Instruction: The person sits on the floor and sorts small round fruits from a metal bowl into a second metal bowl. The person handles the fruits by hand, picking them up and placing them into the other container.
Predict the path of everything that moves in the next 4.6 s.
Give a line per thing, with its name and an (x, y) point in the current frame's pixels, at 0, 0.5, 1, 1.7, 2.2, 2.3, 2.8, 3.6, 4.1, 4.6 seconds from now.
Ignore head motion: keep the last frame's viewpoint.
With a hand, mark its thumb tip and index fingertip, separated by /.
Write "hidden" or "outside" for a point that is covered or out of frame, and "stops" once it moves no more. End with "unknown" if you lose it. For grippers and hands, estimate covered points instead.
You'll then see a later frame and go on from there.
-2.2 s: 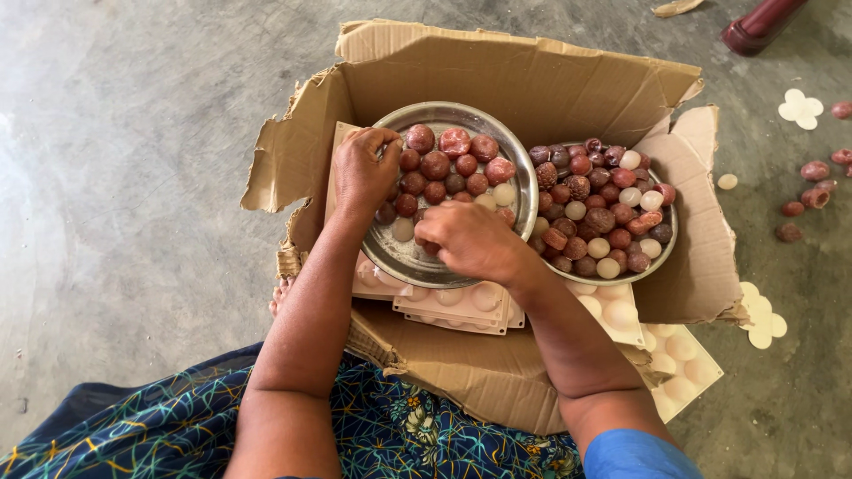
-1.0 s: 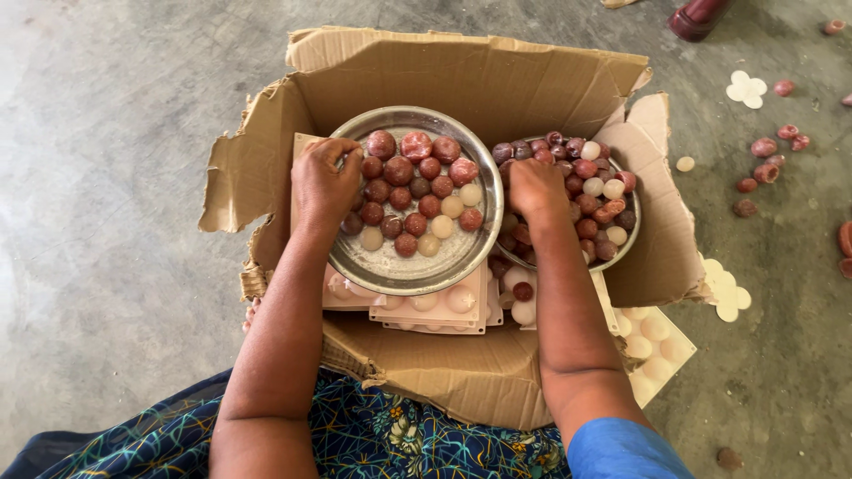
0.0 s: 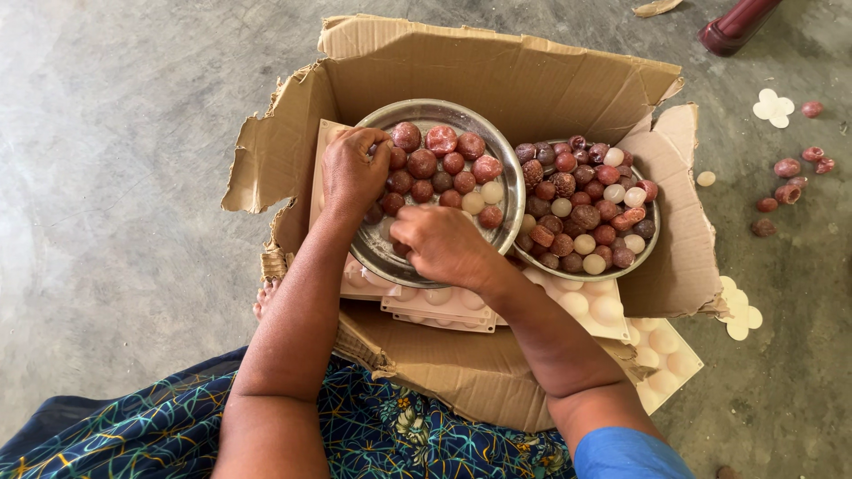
right hand: (413, 248)/(405, 242) (414, 246)/(404, 246) (412, 248)/(409, 240) (480, 257)/(481, 229) (596, 395)/(617, 368) (597, 393)/(618, 365) (613, 369)/(635, 337) (549, 163)/(528, 146) (564, 158)/(559, 148) (520, 179)/(514, 165)

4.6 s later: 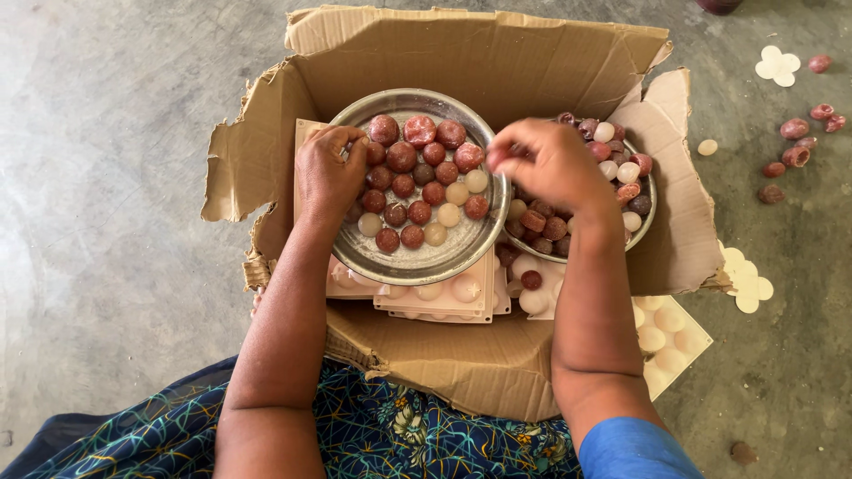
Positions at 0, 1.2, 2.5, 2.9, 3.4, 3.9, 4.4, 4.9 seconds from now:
small red round fruit: (497, 158) (457, 237) stops
large brown round fruit: hidden hidden hidden hidden hidden hidden (470, 211) (387, 267)
right hand: (501, 166)/(493, 151) (544, 168)/(541, 166) (458, 241)/(462, 220) (561, 193)/(578, 171) (570, 197)/(588, 171) (566, 204)/(585, 181) (476, 228)/(469, 199) (394, 277)/(397, 260)

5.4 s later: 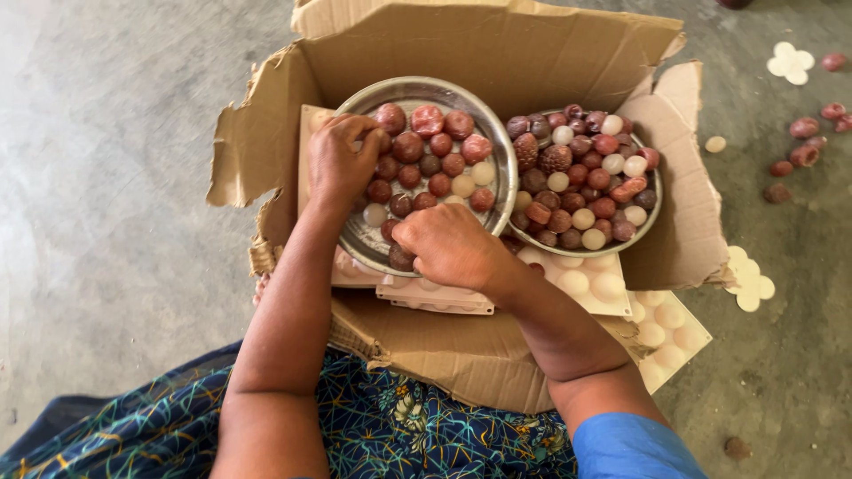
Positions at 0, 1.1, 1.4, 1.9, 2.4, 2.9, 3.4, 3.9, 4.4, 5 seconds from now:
large red round fruit: hidden hidden (542, 166) (433, 166) (371, 201) (361, 243) (369, 242) stops
left hand: (377, 132)/(375, 126) (372, 134)/(369, 126) (378, 131)/(375, 127) (447, 196)/(442, 126) (379, 222)/(378, 195) (361, 250)/(364, 235) (373, 207)/(373, 184) (444, 121)/(436, 108) (402, 111)/(396, 103) (404, 114)/(399, 108)
right hand: (421, 255)/(414, 246) (517, 212)/(511, 185) (541, 188)/(533, 153) (432, 192)/(446, 137) (439, 173)/(451, 137) (463, 151)/(476, 126) (574, 121)/(588, 97) (545, 158)/(534, 139) (501, 149)/(507, 152) (502, 157)/(504, 155)

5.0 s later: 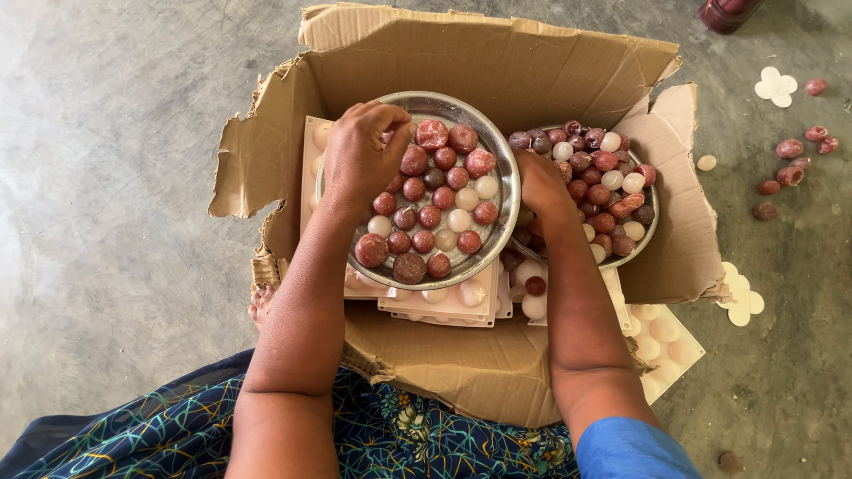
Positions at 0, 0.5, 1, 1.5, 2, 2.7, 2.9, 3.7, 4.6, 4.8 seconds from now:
large pinkish-red fruit: hidden (557, 135) (498, 142) (506, 142) (509, 142) (492, 151) (471, 163) (346, 174) (336, 199) (338, 198)
small red round fruit: hidden hidden hidden (360, 126) hidden hidden hidden hidden hidden (343, 178)
left hand: (408, 127)/(403, 121) (457, 157)/(457, 130) (480, 189)/(509, 147) (375, 138)/(364, 114) (337, 173)/(348, 157) (357, 181)/(367, 154) (404, 181)/(404, 139) (357, 187)/(359, 160) (337, 196)/(345, 179) (339, 193)/(345, 173)
right hand: (501, 169)/(502, 166) (535, 158)/(551, 118) (490, 160)/(500, 125) (499, 154)/(512, 121) (502, 156)/(515, 124) (487, 165)/(498, 131) (466, 177)/(475, 147) (466, 169)/(470, 148) (518, 141)/(525, 123) (584, 122)/(596, 108)

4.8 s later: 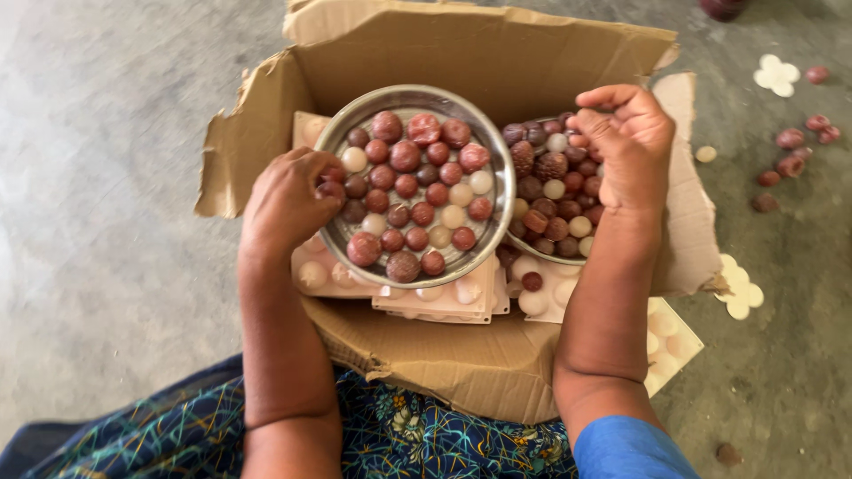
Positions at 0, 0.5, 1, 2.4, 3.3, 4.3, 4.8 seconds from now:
small dark red fruit: hidden hidden hidden (509, 168) (508, 178) (485, 194) (483, 193)
left hand: (330, 188)/(337, 167) (439, 125)/(430, 102) (419, 115)/(413, 106) (450, 152)/(446, 128) (442, 152)/(436, 121) (438, 152)/(442, 123) (438, 160)/(446, 124)
right hand: (580, 112)/(592, 97) (599, 142)/(597, 118) (589, 157)/(574, 139) (495, 178)/(495, 163) (503, 190)/(500, 172) (490, 202)/(481, 186) (495, 195)/(485, 188)

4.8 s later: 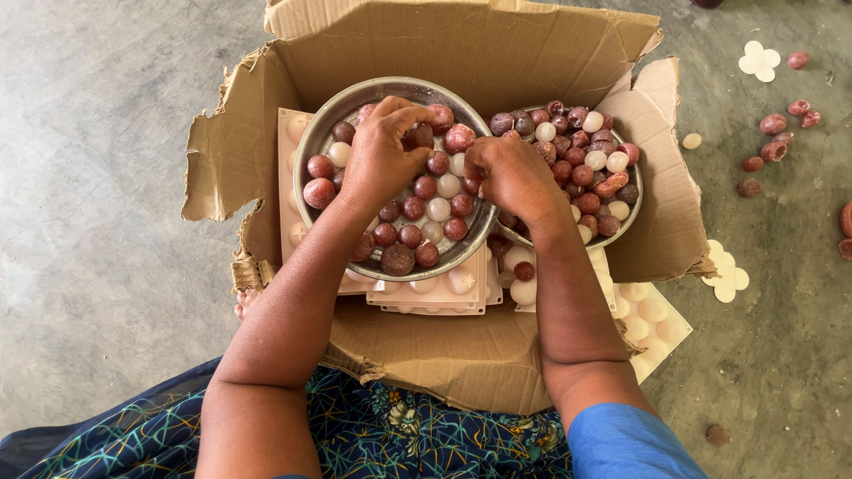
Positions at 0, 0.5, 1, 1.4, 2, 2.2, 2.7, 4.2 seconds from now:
dark purple round fruit: hidden (504, 145) (496, 168) (508, 136) (508, 135) (507, 135) (509, 151) (487, 166)
left hand: (426, 152)/(433, 115) (474, 207)/(488, 186) (481, 176)/(458, 163) (469, 232)/(489, 169) (466, 230)/(487, 156) (468, 220)/(485, 157) (467, 207)/(483, 178) (472, 216)/(469, 179)
right hand: (485, 186)/(474, 180) (491, 165)/(493, 146) (473, 187)/(469, 152) (501, 148)/(508, 120) (499, 146)/(507, 119) (499, 145)/(509, 121) (510, 158)/(497, 140) (494, 173)/(476, 160)

